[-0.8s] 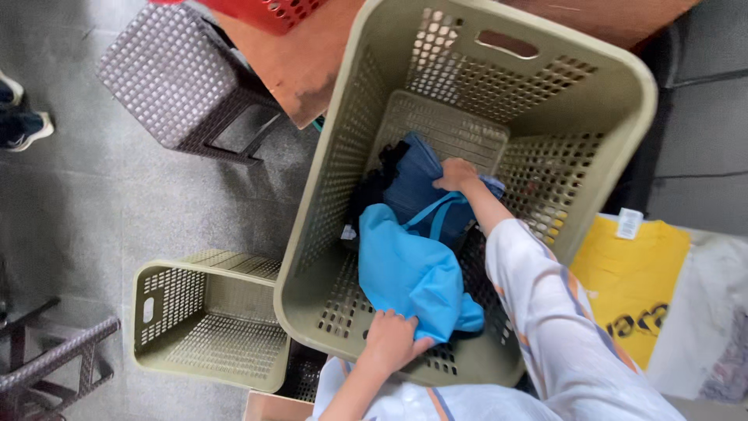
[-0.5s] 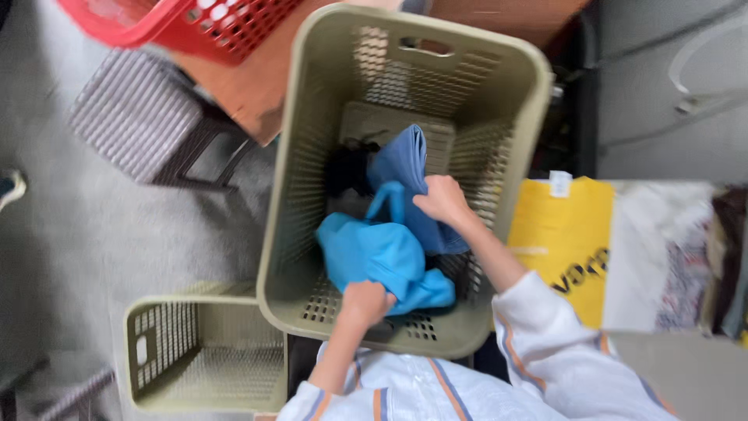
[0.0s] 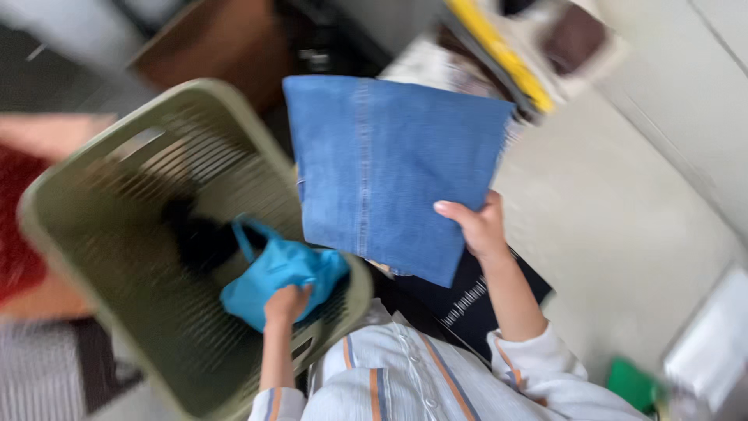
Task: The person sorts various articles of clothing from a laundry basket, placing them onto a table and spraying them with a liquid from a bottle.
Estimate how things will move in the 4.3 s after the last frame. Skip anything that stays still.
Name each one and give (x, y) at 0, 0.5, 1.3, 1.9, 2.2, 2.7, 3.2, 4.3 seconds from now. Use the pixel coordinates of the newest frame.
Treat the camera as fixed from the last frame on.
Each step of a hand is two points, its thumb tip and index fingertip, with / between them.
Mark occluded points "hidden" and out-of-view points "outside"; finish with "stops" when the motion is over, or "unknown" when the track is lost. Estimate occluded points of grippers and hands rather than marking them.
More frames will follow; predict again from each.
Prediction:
folded blue jeans: (392, 170) (634, 205) (533, 197) (528, 207) stops
turquoise fabric bag: (280, 278) (277, 273) (263, 258) stops
black bra: (199, 240) (199, 240) (199, 240) (199, 240) (199, 240) (176, 231) (395, 117) (461, 136)
left hand: (311, 287)/(296, 302) (335, 272)/(302, 276) (343, 305)/(313, 293) (164, 397)/(131, 406) (181, 373)/(182, 373) (183, 373)/(187, 369) (168, 372)/(156, 368) (473, 153)/(448, 113)
right hand: (432, 202)/(450, 197) (626, 202)/(640, 203) (509, 266)/(523, 236) (321, 247)/(320, 221) (219, 281)/(209, 276) (194, 239)/(193, 242) (439, 143)/(437, 127) (567, 347)/(561, 338)

